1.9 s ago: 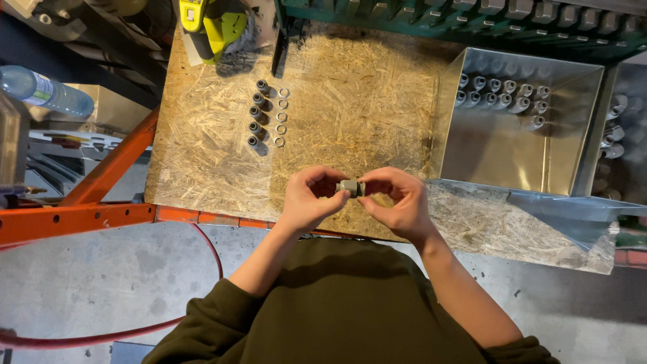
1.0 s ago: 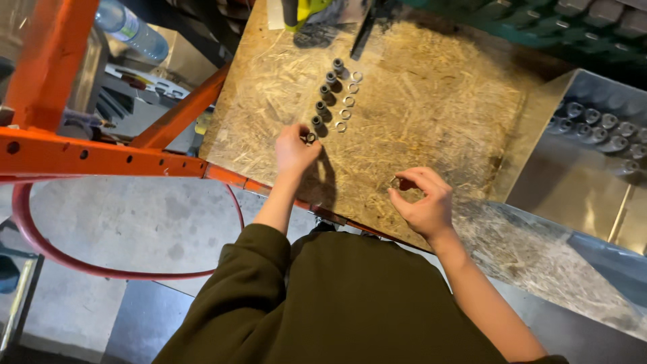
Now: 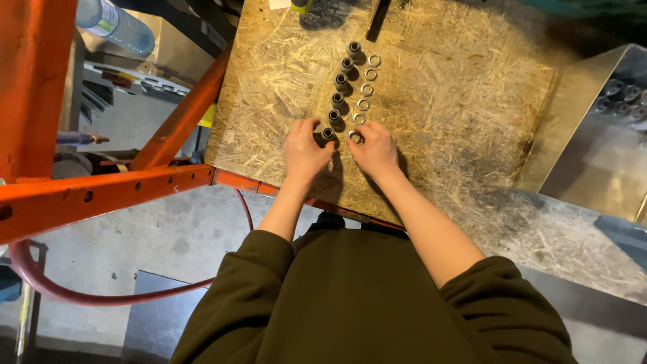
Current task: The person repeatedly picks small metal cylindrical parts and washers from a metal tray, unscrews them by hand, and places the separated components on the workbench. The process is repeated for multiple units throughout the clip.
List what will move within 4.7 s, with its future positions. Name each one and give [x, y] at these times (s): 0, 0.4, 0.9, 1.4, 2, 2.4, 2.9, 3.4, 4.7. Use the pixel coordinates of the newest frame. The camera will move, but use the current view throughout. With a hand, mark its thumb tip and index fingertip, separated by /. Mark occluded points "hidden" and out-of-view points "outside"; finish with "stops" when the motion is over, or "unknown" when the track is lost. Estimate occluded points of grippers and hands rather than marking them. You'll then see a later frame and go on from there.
grey threaded fitting body: outside outside outside outside outside [599, 171] [513, 194] [506, 200] [506, 207]
grey metal fitting cap: outside outside outside outside outside [592, 167] [499, 191] [491, 197] [491, 203]
thin silver hex nut: hidden hidden hidden hidden hidden hidden [502, 192] [497, 196] [506, 207]
left hand: [331, 145]/[318, 125] [329, 159]/[317, 144] [380, 166]/[374, 161] [434, 174]/[430, 169] [435, 174]/[432, 169] [472, 180]/[472, 162] [482, 196]/[481, 172] [482, 202]/[480, 179] [477, 203]/[469, 183]
right hand: [348, 141]/[356, 131] [350, 140]/[356, 130] [439, 163]/[449, 153] [642, 164]/outside [627, 141]/outside [566, 173]/[594, 159] [489, 201]/[507, 183] [482, 204]/[496, 186] [496, 210]/[510, 202]

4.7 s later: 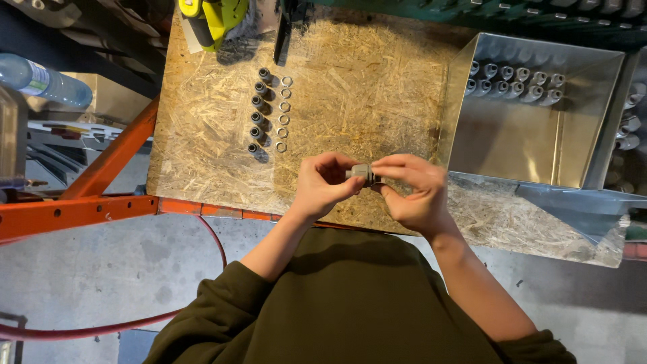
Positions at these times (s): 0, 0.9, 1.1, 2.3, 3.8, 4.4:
grey threaded fitting body: [369, 175] [368, 172] [367, 171] [366, 172] [334, 162] [337, 156]
grey metal fitting cap: [359, 174] [358, 171] [357, 170] [356, 171] [324, 161] [327, 155]
thin silver hex nut: [373, 176] [371, 170] [370, 169] [370, 170] [330, 147] [321, 125]
left hand: [365, 181]/[360, 166] [362, 180]/[356, 165] [361, 179]/[355, 163] [361, 180]/[355, 165] [327, 162]/[324, 161] [331, 156]/[328, 155]
right hand: [370, 182]/[370, 169] [363, 183]/[370, 163] [366, 177]/[370, 161] [366, 179]/[368, 163] [333, 164]/[328, 141] [337, 164]/[334, 139]

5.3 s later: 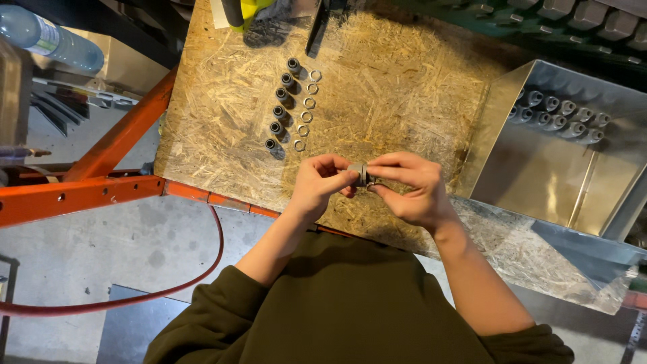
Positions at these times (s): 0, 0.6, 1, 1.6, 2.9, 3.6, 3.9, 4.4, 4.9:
grey threaded fitting body: [364, 174] [362, 173] [358, 171] [335, 176] [393, 192] [399, 198] [395, 193] stops
grey metal fitting cap: [355, 172] [353, 172] [348, 170] [325, 176] [382, 189] [390, 195] [386, 191] [382, 188] [382, 187]
thin silver hex nut: [370, 176] [369, 175] [376, 158] [365, 90] stops
left hand: [358, 173]/[354, 170] [355, 171]/[351, 171] [350, 167]/[347, 170] [330, 182]/[321, 172] [387, 203]/[387, 176] [390, 203]/[395, 185] [385, 202]/[389, 182] [385, 174]/[373, 192] [384, 188]/[380, 187]
right hand: [368, 184]/[366, 170] [364, 183]/[364, 165] [376, 164]/[372, 159] [361, 96]/[363, 87] [390, 195]/[396, 185] [397, 206]/[398, 190] [397, 204]/[399, 202] [398, 198]/[391, 191] [400, 202]/[395, 192]

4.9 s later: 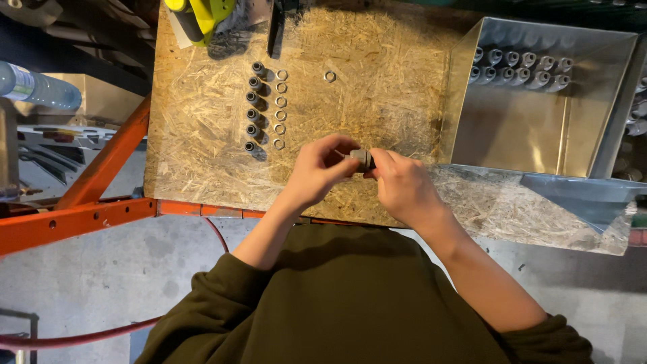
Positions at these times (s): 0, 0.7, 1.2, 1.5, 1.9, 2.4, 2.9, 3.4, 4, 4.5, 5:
grey threaded fitting body: [368, 161] [367, 164] [366, 165] [365, 165] [365, 164] [365, 164] [367, 165] [369, 165] [370, 165] [382, 155] [381, 136]
grey metal fitting cap: [358, 159] [354, 162] [354, 163] [352, 163] [352, 162] [353, 162] [354, 163] [354, 162] [353, 161] [327, 140] [317, 127]
left hand: [357, 158]/[354, 159] [356, 160]/[355, 158] [355, 160]/[354, 159] [354, 160]/[352, 158] [353, 159]/[352, 158] [354, 159]/[352, 158] [356, 160]/[355, 158] [357, 159]/[355, 158] [354, 157]/[354, 157] [332, 148]/[323, 129] [320, 136]/[317, 117]
right hand: [379, 171]/[373, 163] [366, 172]/[369, 159] [366, 169]/[369, 162] [368, 169]/[371, 161] [364, 171]/[367, 163] [369, 168]/[372, 161] [370, 171]/[371, 163] [371, 170]/[374, 162] [378, 171]/[380, 170] [398, 158]/[397, 150] [389, 144]/[392, 132]

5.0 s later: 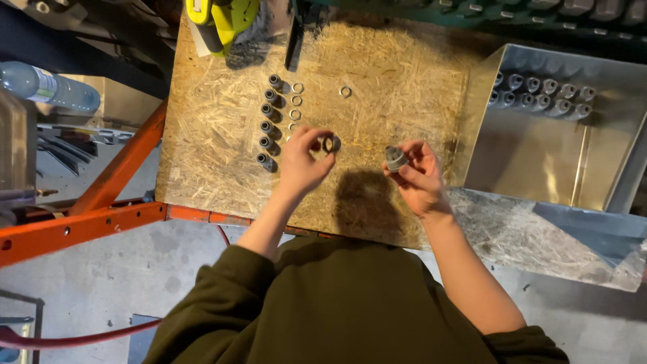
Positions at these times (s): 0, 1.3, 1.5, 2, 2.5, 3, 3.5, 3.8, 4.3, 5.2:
grey threaded fitting body: [395, 158] [334, 88] [331, 88] [335, 88] [332, 88] [332, 88] [334, 93] [334, 92] stops
grey metal fitting cap: [331, 144] [317, 86] stops
left hand: [333, 152]/[331, 133] [305, 139]/[301, 113] [306, 155]/[302, 133] [307, 160]/[305, 137] [310, 162]/[308, 139] [308, 161]/[307, 140] [315, 169]/[314, 149] [317, 175]/[316, 155] [311, 177]/[310, 156] [312, 177]/[311, 156]
right hand: [403, 167]/[407, 154] [333, 98]/[333, 73] [331, 98]/[331, 74] [336, 100]/[341, 69] [332, 102]/[338, 63] [328, 95]/[336, 61] [339, 105]/[345, 86] [344, 105]/[345, 92] [331, 100]/[335, 81] [335, 102]/[337, 73]

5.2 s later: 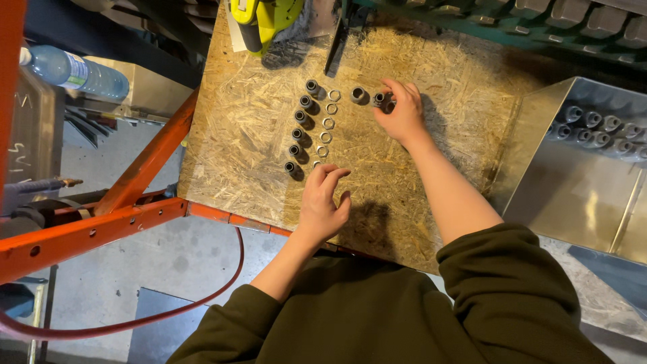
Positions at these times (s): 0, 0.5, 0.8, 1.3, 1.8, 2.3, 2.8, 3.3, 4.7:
grey metal fitting with nut: [641, 153] [641, 153] [641, 153] [641, 153] [641, 153] [643, 178] [449, 228] [421, 239] [409, 255]
left hand: [346, 194]/[348, 173] [346, 195]/[349, 174] [348, 196]/[351, 176] [378, 203]/[383, 186] [401, 214]/[407, 201] [405, 212]/[410, 198] [435, 229]/[442, 209] [420, 239]/[415, 220] [410, 255]/[409, 230]
right hand: [374, 113]/[382, 82] [389, 113]/[391, 83] [390, 113]/[397, 82] [529, 166]/[550, 151] [606, 162]/[640, 145] [612, 176]/[646, 167] [436, 234]/[455, 212] [422, 241]/[431, 229] [418, 263]/[425, 251]

